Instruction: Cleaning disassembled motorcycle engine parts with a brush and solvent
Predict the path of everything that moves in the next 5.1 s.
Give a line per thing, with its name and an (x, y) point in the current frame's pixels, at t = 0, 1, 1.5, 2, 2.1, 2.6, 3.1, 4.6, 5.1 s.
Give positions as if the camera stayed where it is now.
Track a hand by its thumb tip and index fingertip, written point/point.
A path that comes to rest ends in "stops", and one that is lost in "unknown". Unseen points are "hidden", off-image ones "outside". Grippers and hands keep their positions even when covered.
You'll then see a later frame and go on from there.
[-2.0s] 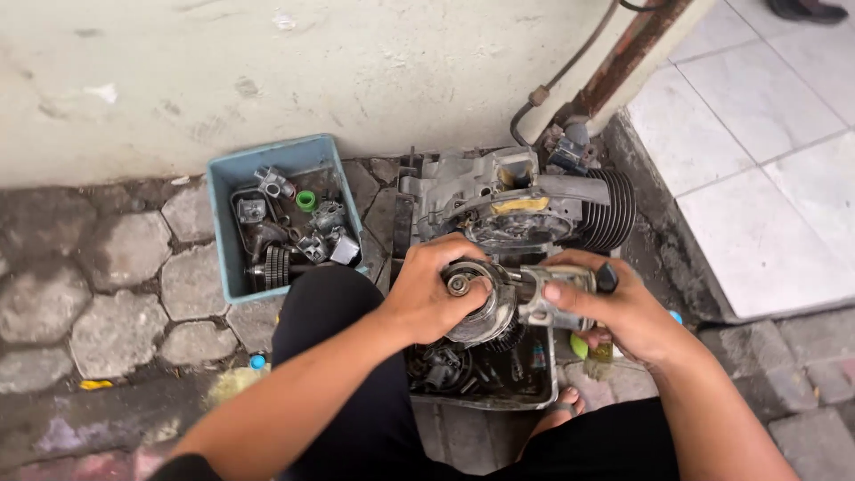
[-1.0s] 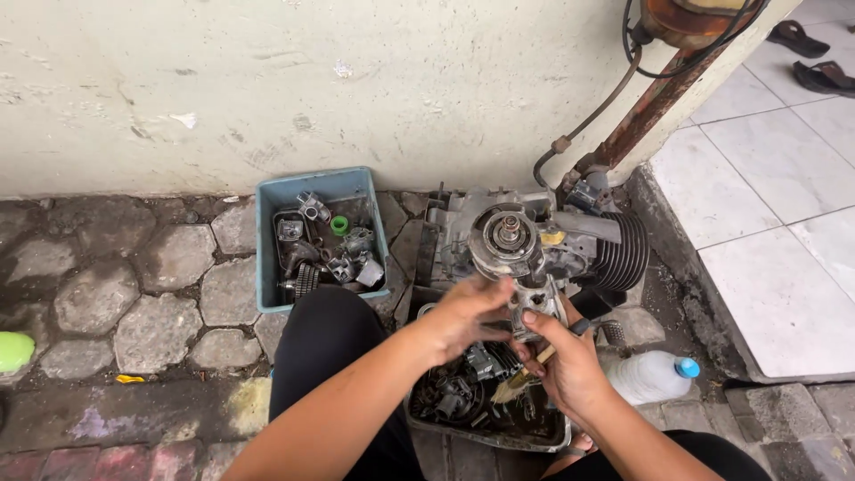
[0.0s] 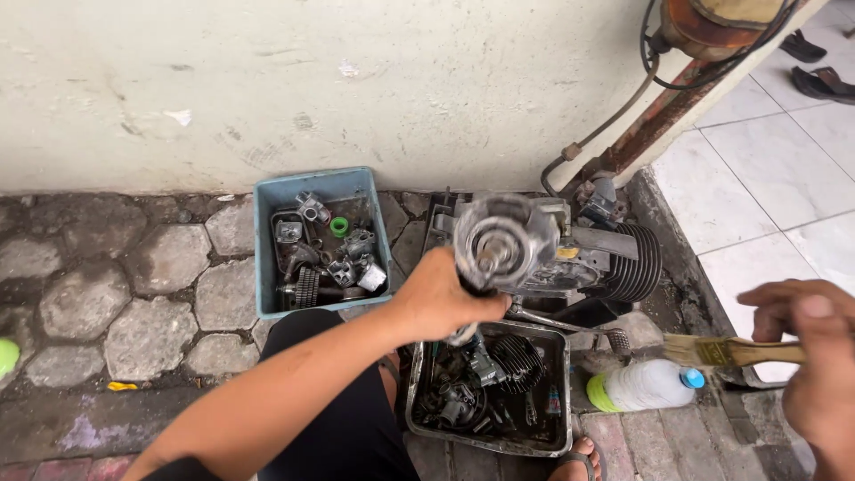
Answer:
metal crankshaft with bearing and piston: (500, 251) (507, 358) (505, 370) (510, 380) (511, 377) (502, 331) (504, 329) (501, 343) (501, 343)
wooden paintbrush with black handle tip: (748, 351) (590, 355) (588, 351) (556, 342) (574, 330) (611, 366) (580, 367) (529, 376) (524, 377)
left hand: (508, 315)/(510, 271) (492, 390)/(493, 363) (484, 404)/(479, 372) (488, 411)/(487, 374) (487, 409)/(483, 374) (491, 370)/(497, 352) (492, 368)/(491, 353) (490, 386)/(490, 378) (491, 385)/(491, 372)
right hand: (801, 300)/(741, 303) (597, 374)/(589, 360) (583, 352)/(572, 354) (562, 332)/(547, 338) (565, 324)/(553, 336) (617, 366)/(604, 363) (585, 383)/(580, 365) (529, 411)/(531, 385) (527, 405)/(528, 387)

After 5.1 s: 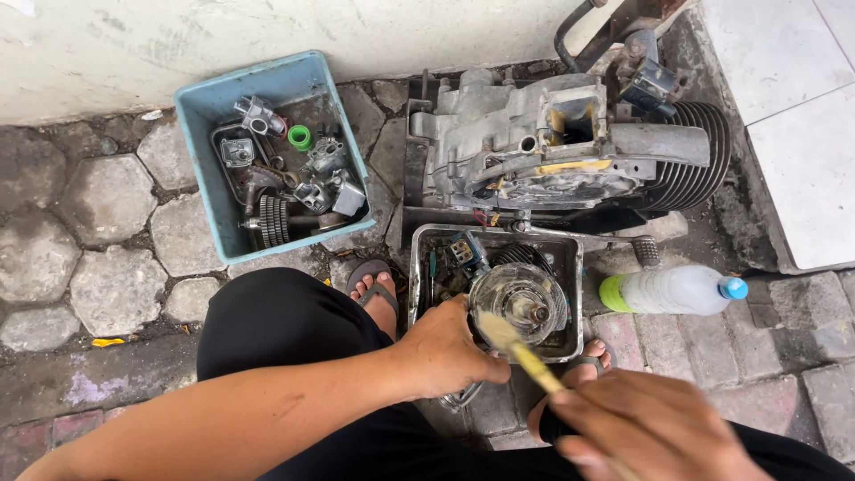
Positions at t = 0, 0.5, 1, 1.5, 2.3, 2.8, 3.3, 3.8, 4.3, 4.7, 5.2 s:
metal crankshaft with bearing and piston: (514, 309) (506, 303) (516, 305) (526, 335) (535, 344) (532, 331) (533, 338) (537, 348) (533, 331) (522, 309) (512, 294)
wooden paintbrush with black handle tip: (554, 387) (647, 376) (676, 335) (659, 336) (657, 309) (675, 335) (666, 323) (655, 328) (685, 345) (661, 373) (605, 402)
left hand: (504, 372)/(503, 346) (496, 368)/(484, 345) (501, 369)/(487, 338) (509, 395)/(496, 346) (516, 402)/(500, 350) (517, 389)/(497, 343) (513, 396)/(500, 352) (516, 405)/(505, 355) (521, 388)/(515, 355) (518, 369)/(515, 350) (515, 364)/(518, 345)
right hand: (561, 434)/(561, 402) (623, 389)/(616, 384) (660, 346)/(637, 328) (651, 320)/(628, 324) (638, 303)/(628, 313) (657, 332)/(646, 333) (652, 321)/(638, 331) (637, 309)/(638, 343) (676, 327)/(656, 343) (639, 383)/(635, 376) (612, 413)/(600, 408)

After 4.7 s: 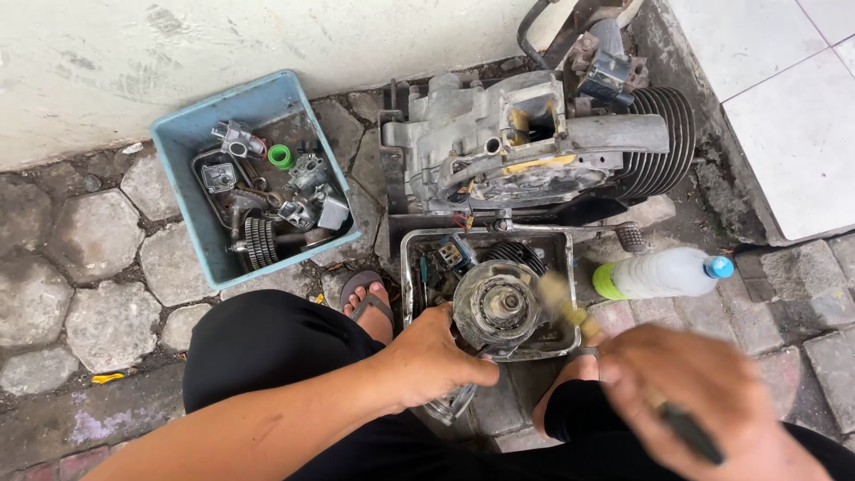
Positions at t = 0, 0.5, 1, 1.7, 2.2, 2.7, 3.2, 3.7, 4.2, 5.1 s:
metal crankshaft with bearing and piston: (494, 313) (484, 298) (483, 301) (489, 307) (487, 334) (504, 365) (550, 355) (538, 345) (528, 351) (528, 351)
wooden paintbrush with black handle tip: (625, 367) (574, 401) (623, 365) (601, 348) (651, 304) (649, 334) (685, 322) (685, 321) (651, 293) (541, 296)
left hand: (493, 374)/(492, 354) (492, 368)/(496, 348) (493, 375)/(493, 363) (492, 374)/(499, 354) (486, 391)/(445, 334) (478, 403)/(470, 374) (560, 373)/(537, 354) (549, 361)/(532, 343) (649, 320)/(632, 308) (566, 306)/(558, 309)
right hand: (603, 379)/(602, 372) (579, 412)/(570, 407) (615, 365)/(588, 351) (582, 350)/(566, 341) (630, 317)/(630, 309) (625, 335)/(628, 330) (663, 322)/(673, 331) (668, 323)/(666, 324) (641, 305)/(643, 296) (707, 309)/(731, 315)

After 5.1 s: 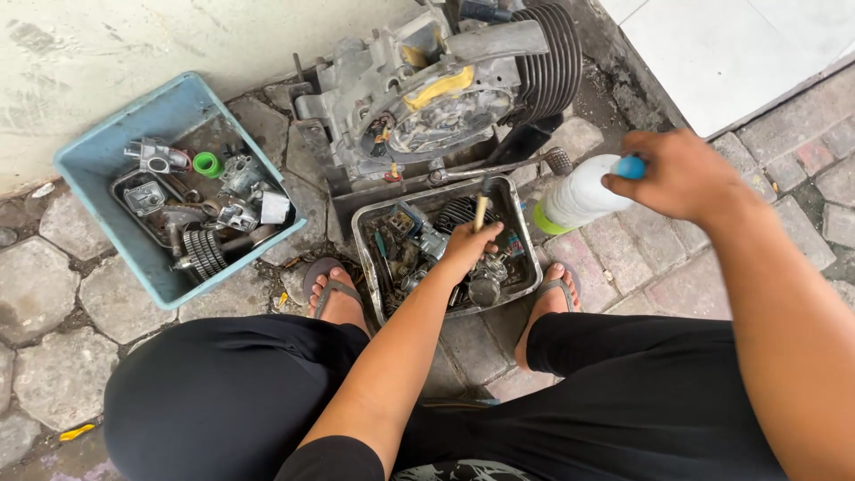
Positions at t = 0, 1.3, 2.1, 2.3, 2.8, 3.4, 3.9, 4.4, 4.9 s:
wooden paintbrush with black handle tip: (478, 224) (340, 38) (239, 219) (314, 122) (243, 211) (255, 198) (340, 226) (410, 222) (384, 217)
plastic bottle of green liquid with blue cap: (585, 194) (489, 134) (490, 164) (456, 169) (483, 167) (471, 165) (513, 168) (461, 238) (449, 245)
left hand: (502, 226)/(498, 233) (408, 91)/(383, 85) (273, 199)/(285, 194) (365, 140)/(351, 143) (294, 176)/(304, 184) (327, 196)/(296, 162) (375, 201)/(376, 215) (445, 212)/(431, 224) (443, 208)/(410, 235)
right hand: (608, 181)/(629, 181) (606, 127)/(585, 113) (541, 111)/(685, 50) (569, 150)/(546, 133) (582, 138)/(640, 110) (597, 122)/(592, 117) (479, 174)/(517, 108) (421, 222)/(442, 203) (410, 213)/(431, 208)

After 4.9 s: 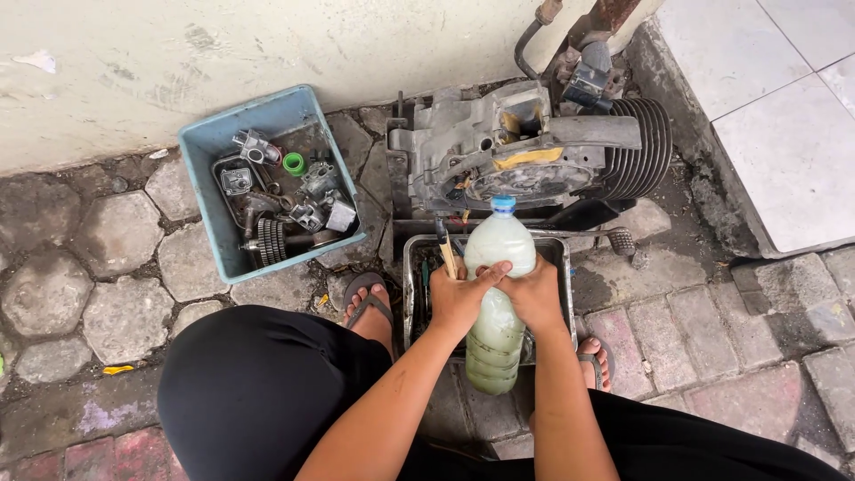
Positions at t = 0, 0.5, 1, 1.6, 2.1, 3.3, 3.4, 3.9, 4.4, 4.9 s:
wooden paintbrush with black handle tip: (449, 261) (444, 253) (437, 266) (437, 269) (510, 266) (529, 250) stops
plastic bottle of green liquid with blue cap: (497, 298) (486, 304) (487, 313) (497, 318) (607, 315) (586, 283) (583, 286) (582, 279) (571, 289) (567, 293)
left hand: (506, 267)/(468, 283) (497, 260)/(460, 278) (496, 264)/(461, 290) (505, 258)/(479, 283) (568, 252)/(547, 290) (588, 246)/(562, 267) (586, 248)/(557, 271) (587, 242)/(551, 267) (578, 248)/(543, 268) (574, 252)/(540, 272)
right hand: (477, 266)/(496, 265) (464, 267)/(486, 264) (469, 275)/(494, 269) (478, 275)/(509, 267) (549, 280)/(585, 264) (552, 247)/(577, 258) (554, 247)/(577, 260) (553, 244)/(575, 253) (547, 254)/(571, 263) (544, 261)/(568, 267)

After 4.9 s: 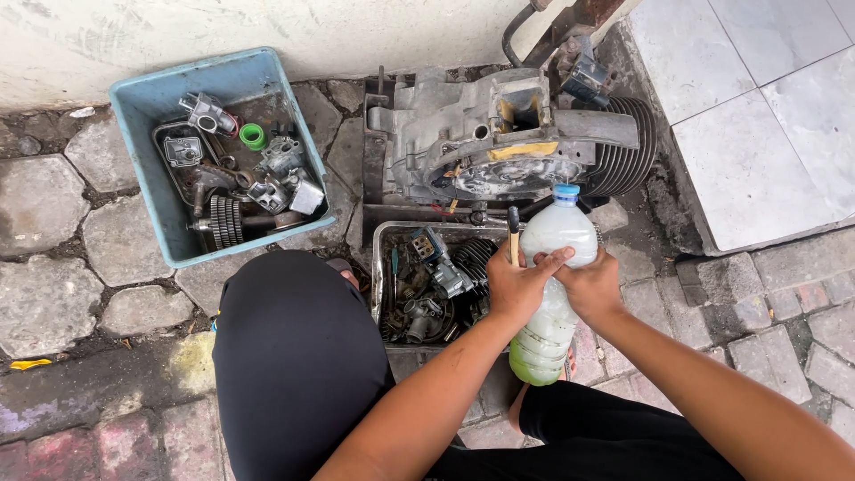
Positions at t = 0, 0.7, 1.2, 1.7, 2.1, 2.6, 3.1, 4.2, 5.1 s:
wooden paintbrush with black handle tip: (514, 249) (508, 247) (498, 246) (491, 248) (495, 248) (492, 247) (485, 248) (483, 245) (452, 256)
plastic bottle of green liquid with blue cap: (552, 289) (547, 296) (541, 302) (538, 303) (539, 293) (538, 281) (532, 282) (527, 302) (518, 290)
left hand: (560, 248)/(525, 266) (556, 252)/(522, 270) (549, 253)/(517, 272) (544, 251)/(513, 271) (549, 247)/(513, 268) (549, 242)/(507, 263) (541, 245)/(500, 268) (537, 251)/(504, 273) (512, 250)/(476, 277)
right hand: (532, 257)/(554, 263) (533, 257)/(552, 269) (521, 257)/(539, 271) (515, 253)/(534, 269) (515, 256)/(536, 270) (521, 253)/(542, 263) (519, 249)/(540, 256) (504, 255)/(525, 266) (487, 249)/(510, 249)

